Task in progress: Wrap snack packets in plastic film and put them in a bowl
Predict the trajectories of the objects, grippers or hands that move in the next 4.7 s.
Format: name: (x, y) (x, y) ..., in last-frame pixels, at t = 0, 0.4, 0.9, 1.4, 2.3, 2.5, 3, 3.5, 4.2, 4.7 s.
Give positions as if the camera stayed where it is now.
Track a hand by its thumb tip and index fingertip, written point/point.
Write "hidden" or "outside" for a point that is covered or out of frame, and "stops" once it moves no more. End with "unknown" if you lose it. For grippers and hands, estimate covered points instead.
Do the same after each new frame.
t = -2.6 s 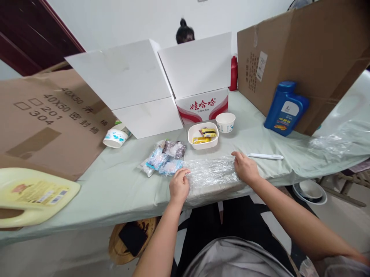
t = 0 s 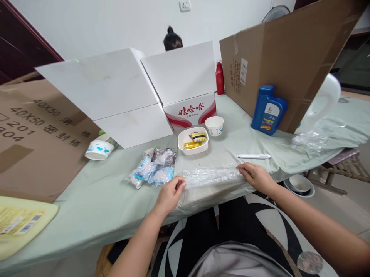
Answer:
clear plastic film: (212, 176) (212, 174) (211, 174) (226, 179) (212, 173) (211, 174) (210, 175) (211, 173) (212, 177) (208, 168)
left hand: (183, 183)/(185, 183) (186, 172)/(186, 170) (212, 186)/(205, 171) (216, 187)/(215, 180) (208, 194)/(216, 193) (206, 195)/(213, 194) (204, 172)/(207, 171) (206, 172)/(209, 165) (208, 177)/(212, 172) (200, 175)/(209, 173)
right hand: (241, 169)/(236, 169) (237, 165)/(237, 163) (220, 193)/(217, 169) (259, 186)/(252, 184) (207, 161)/(202, 158) (206, 161)/(201, 158) (206, 157)/(202, 152) (213, 173)/(210, 167) (220, 193)/(213, 192) (208, 161)/(207, 162)

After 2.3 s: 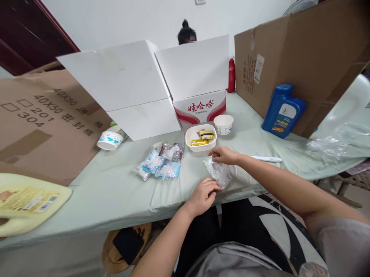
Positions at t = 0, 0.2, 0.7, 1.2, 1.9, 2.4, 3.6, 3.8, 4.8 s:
clear plastic film: (219, 172) (217, 173) (216, 174) (217, 172) (219, 176) (214, 167) (211, 166) stops
left hand: (214, 193)/(222, 193) (212, 194)/(219, 193) (210, 170)/(214, 169) (212, 171)/(215, 164) (214, 176)/(219, 171) (206, 173)/(215, 172) (210, 172)/(211, 174) (211, 171)/(210, 175) (209, 171)/(212, 172)
right hand: (214, 159)/(208, 156) (212, 160)/(208, 157) (213, 156)/(209, 150) (220, 172)/(216, 166) (226, 193)/(219, 192) (215, 160)/(213, 160) (213, 165)/(211, 166) (213, 165)/(211, 166) (211, 166)/(208, 161)

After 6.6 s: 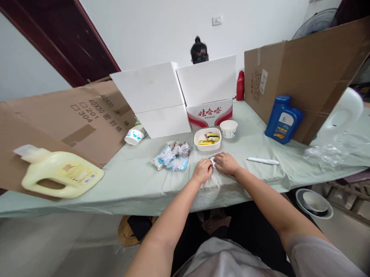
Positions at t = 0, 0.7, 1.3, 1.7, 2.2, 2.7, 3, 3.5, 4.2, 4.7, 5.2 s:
clear plastic film: (213, 162) (213, 161) (225, 120) (225, 127) hidden hidden hidden hidden hidden hidden hidden
clear plastic film: (182, 148) (182, 148) (182, 148) (183, 147) (198, 148) (212, 167) (209, 166) (212, 166) (212, 176) (211, 177) (214, 174)
dark brown snack packet: (182, 148) (182, 148) (182, 148) (183, 147) (197, 149) (211, 167) (208, 166) (211, 166) (209, 166) (207, 165) (218, 158)
left hand: (211, 167)/(214, 167) (210, 166)/(213, 167) (213, 166)/(214, 164) (186, 151)/(180, 140) (189, 145)/(193, 145) (203, 164)/(199, 154) (194, 162)/(196, 158) (204, 161)/(204, 161) (196, 178)/(197, 174) (207, 184)/(199, 166) (207, 185)/(202, 170)
right hand: (215, 165)/(214, 161) (215, 166)/(214, 161) (226, 119)/(225, 118) (223, 125)/(224, 127) (246, 155)/(244, 152) (231, 160)/(224, 157) (222, 166)/(216, 164) (217, 160)/(218, 148) (226, 168)/(229, 169) (209, 170)/(205, 159) (223, 161)/(215, 152)

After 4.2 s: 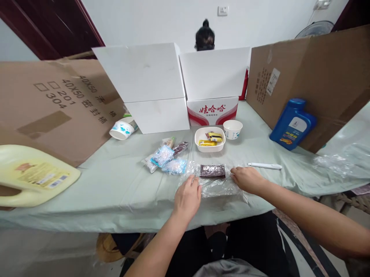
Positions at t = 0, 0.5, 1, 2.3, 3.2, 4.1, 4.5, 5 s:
clear plastic film: (215, 182) (213, 183) (216, 179) (215, 175) (217, 175) (216, 172) (220, 175) (220, 176)
dark brown snack packet: (213, 171) (209, 169) (221, 161) (206, 135) stops
left hand: (198, 185)/(199, 179) (209, 191)/(201, 171) (210, 192)/(204, 175) (211, 192)/(204, 175) (212, 191)/(203, 174) (192, 171)/(188, 171) (193, 170)/(191, 162) (194, 170)/(199, 166)
right hand: (232, 174)/(234, 175) (212, 175)/(207, 162) (228, 166)/(219, 155) (219, 176)/(219, 160) (233, 165)/(232, 158) (243, 172)/(241, 166) (244, 163)/(242, 156) (244, 160)/(241, 158)

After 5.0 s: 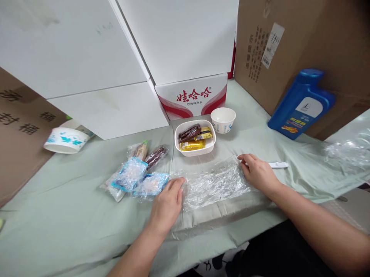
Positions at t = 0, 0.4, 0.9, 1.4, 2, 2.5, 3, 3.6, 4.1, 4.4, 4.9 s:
clear plastic film: (214, 185) (214, 189) (212, 187) (213, 186) (222, 186) (211, 187) (212, 182) (213, 186) (214, 185) (220, 182) (214, 185)
left hand: (178, 189)/(185, 180) (177, 193)/(182, 179) (175, 186)/(178, 182) (174, 181)/(175, 176) (207, 203)/(208, 182) (197, 203)/(195, 192) (178, 210)/(181, 215) (178, 187)/(178, 189) (185, 189)/(188, 185) (196, 195)/(198, 192) (186, 189)/(186, 184)
right hand: (243, 163)/(238, 159) (243, 166)/(238, 166) (242, 163)/(237, 162) (240, 165)/(239, 162) (244, 157)/(243, 153) (242, 215)/(227, 182) (252, 186)/(247, 187) (245, 171)/(244, 173) (242, 171)/(246, 172) (254, 159)/(255, 156) (246, 201)/(234, 170)

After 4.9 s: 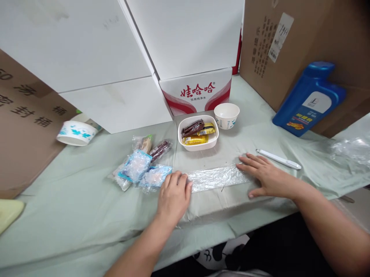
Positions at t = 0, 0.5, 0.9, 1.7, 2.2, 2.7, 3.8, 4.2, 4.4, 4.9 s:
clear plastic film: (215, 178) (213, 173) (215, 175) (211, 188) (210, 188) (211, 188) (215, 195) (217, 183) (217, 183) (210, 186)
left hand: (188, 182)/(188, 177) (198, 188)/(196, 183) (199, 187)/(196, 175) (214, 190)/(214, 189) (215, 192)/(201, 175) (212, 205)/(211, 185) (200, 196)/(214, 193) (200, 195)/(214, 182) (206, 198)/(218, 189) (211, 199)/(214, 199)
right hand: (247, 195)/(236, 165) (256, 175)/(248, 173) (259, 184)/(254, 186) (223, 182)/(218, 167) (221, 184)/(213, 173) (219, 187)/(212, 180) (224, 214)/(223, 220) (220, 174)/(219, 175) (219, 176)/(220, 176) (214, 191)/(207, 183)

